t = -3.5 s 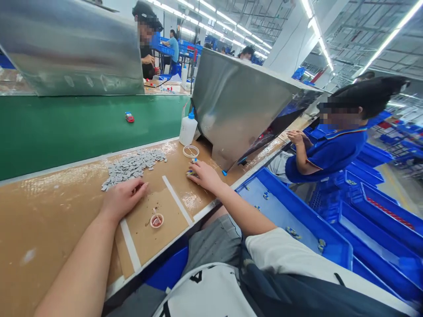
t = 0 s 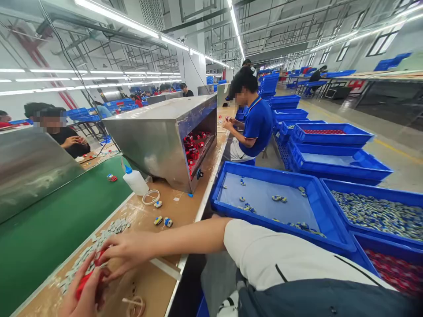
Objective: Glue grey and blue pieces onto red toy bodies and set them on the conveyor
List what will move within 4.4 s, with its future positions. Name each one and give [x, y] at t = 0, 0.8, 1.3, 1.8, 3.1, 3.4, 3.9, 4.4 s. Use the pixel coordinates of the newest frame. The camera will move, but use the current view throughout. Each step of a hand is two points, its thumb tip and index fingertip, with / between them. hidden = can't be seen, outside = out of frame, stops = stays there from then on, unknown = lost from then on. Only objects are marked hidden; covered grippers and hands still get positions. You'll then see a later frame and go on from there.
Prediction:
red toy body: hidden [84, 303] [94, 292] [94, 295] [111, 299] [111, 298] [90, 303] outside
red toy body: [99, 259] [144, 234] stops
thin glue applicator stick: [132, 302] [136, 309] [134, 307] [135, 308] [115, 289] [115, 290] [136, 304] [137, 302]
right hand: [104, 276]/[101, 262] [121, 316]/[141, 289] [127, 313]/[144, 290] [122, 316]/[141, 294] [109, 278]/[137, 267] [110, 279]/[136, 267] [125, 315]/[146, 286] [105, 274]/[111, 271]

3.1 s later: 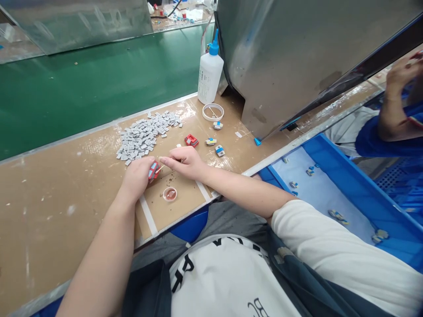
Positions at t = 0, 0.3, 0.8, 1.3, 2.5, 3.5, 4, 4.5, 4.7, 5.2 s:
red toy body: [153, 172] [154, 171] [139, 163] [117, 163] [132, 161] [142, 158] [140, 165] [141, 169] [141, 165] [140, 163]
thin glue applicator stick: [159, 169] [159, 170] [170, 190] stops
small flat grey piece: hidden hidden hidden [150, 147] [149, 150] [144, 157] [141, 166] [143, 170] [142, 168] [142, 164]
left hand: [154, 158]/[151, 174] [154, 159]/[151, 174] [138, 152]/[144, 159] [108, 151]/[120, 156] [120, 152]/[134, 157] [133, 150]/[142, 157] [126, 162]/[140, 158] [133, 167]/[141, 161] [132, 162]/[140, 160] [129, 151]/[141, 157]
right hand: [158, 159]/[180, 166] [158, 160]/[179, 165] [163, 193]/[182, 185] [151, 149]/[154, 150] [146, 150]/[151, 155] [145, 161]/[153, 166] [142, 168]/[145, 170] [145, 173]/[149, 174] [144, 169]/[144, 174] [144, 166]/[145, 169]

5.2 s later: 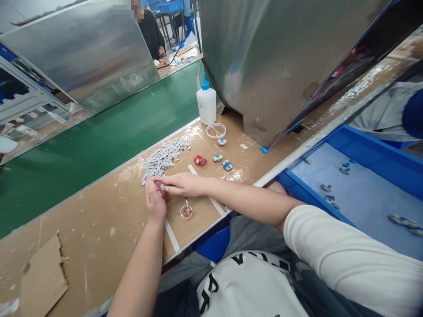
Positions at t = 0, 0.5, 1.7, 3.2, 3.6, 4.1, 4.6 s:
red toy body: [160, 188] [149, 187] [165, 188] [160, 187] [165, 187] stops
thin glue applicator stick: [187, 206] [186, 206] [168, 184] [176, 191] [169, 182] [170, 181] [165, 182]
left hand: [151, 179]/[160, 182] [145, 179]/[149, 181] [163, 176]/[165, 182] [158, 177]/[162, 179] [165, 177]/[167, 180] stops
right hand: [163, 189]/[164, 191] [184, 210]/[195, 200] [167, 176]/[183, 177] [176, 192]/[189, 187] [169, 174]/[184, 176] [170, 173]/[185, 176] [165, 180]/[180, 181]

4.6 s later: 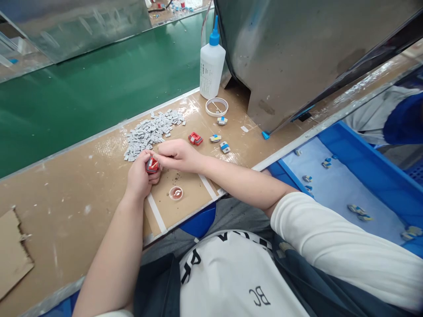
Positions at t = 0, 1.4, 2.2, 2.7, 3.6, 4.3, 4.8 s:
red toy body: [153, 166] [152, 164] [142, 162] [140, 161] [141, 165] [146, 160] [146, 154]
blue, yellow and grey toy piece: [215, 138] [215, 138] [215, 138] [213, 136] [138, 155] [139, 152] [143, 148]
thin glue applicator stick: [153, 158] [151, 157] [175, 188] stops
left hand: [154, 154]/[152, 158] [153, 152]/[152, 157] [138, 154]/[144, 154] [139, 155]/[141, 153] [136, 154]/[141, 155] [138, 153]/[142, 147] [150, 153]/[142, 138]
right hand: [152, 156]/[171, 158] [153, 153]/[175, 157] [161, 175]/[183, 168] [210, 139]/[209, 136] [145, 160]/[143, 151] [145, 156]/[138, 149] [147, 146]/[147, 138]

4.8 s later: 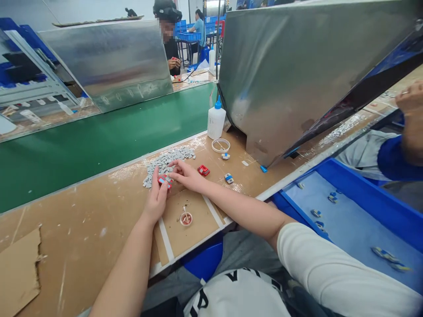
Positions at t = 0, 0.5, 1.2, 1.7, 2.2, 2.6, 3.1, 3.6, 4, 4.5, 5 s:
red toy body: [165, 181] [154, 190] [158, 211] [162, 222] [162, 223] [162, 196] [172, 183] [172, 172] [169, 169] stops
blue, yellow and grey toy piece: [165, 177] [161, 181] [166, 197] [169, 204] [168, 204] [167, 186] [174, 189] [175, 180] [172, 177] stops
left hand: [169, 181]/[163, 168] [164, 187]/[158, 179] [174, 212]/[161, 206] [178, 213]/[162, 212] [178, 213]/[162, 212] [171, 178]/[164, 196] [171, 175]/[165, 195] [169, 168]/[169, 186] [169, 166]/[165, 184] [168, 165]/[161, 184] [169, 166]/[160, 183]
right hand: [167, 175]/[167, 169] [167, 190]/[168, 179] [168, 211]/[174, 196] [170, 219]/[179, 204] [170, 219]/[182, 204] [165, 189]/[184, 189] [166, 178]/[174, 184] [167, 169]/[177, 179] [166, 168]/[180, 175] stops

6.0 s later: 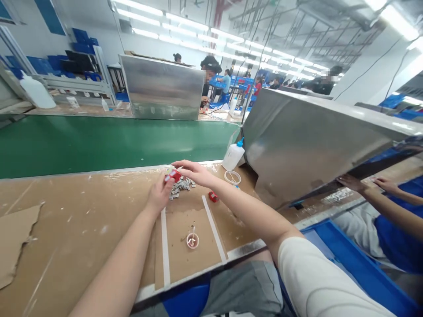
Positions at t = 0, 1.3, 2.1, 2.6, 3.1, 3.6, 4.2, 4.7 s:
red toy body: [174, 177] [188, 135] stops
red toy body: [213, 196] [213, 196] [213, 196] [213, 196] [213, 196] [201, 189] [184, 187] [183, 195]
blue, yellow and grey toy piece: [171, 171] [188, 131] stops
white glue bottle with blue nozzle: [233, 156] [233, 156] [297, 198] [396, 210] [403, 204] stops
right hand: [175, 171]/[170, 168] [197, 143]/[199, 138] [284, 195]/[286, 181] [364, 198]/[373, 198] [356, 198]/[348, 199] [195, 194]/[198, 190] [187, 230]/[203, 228] [191, 230]/[205, 230]

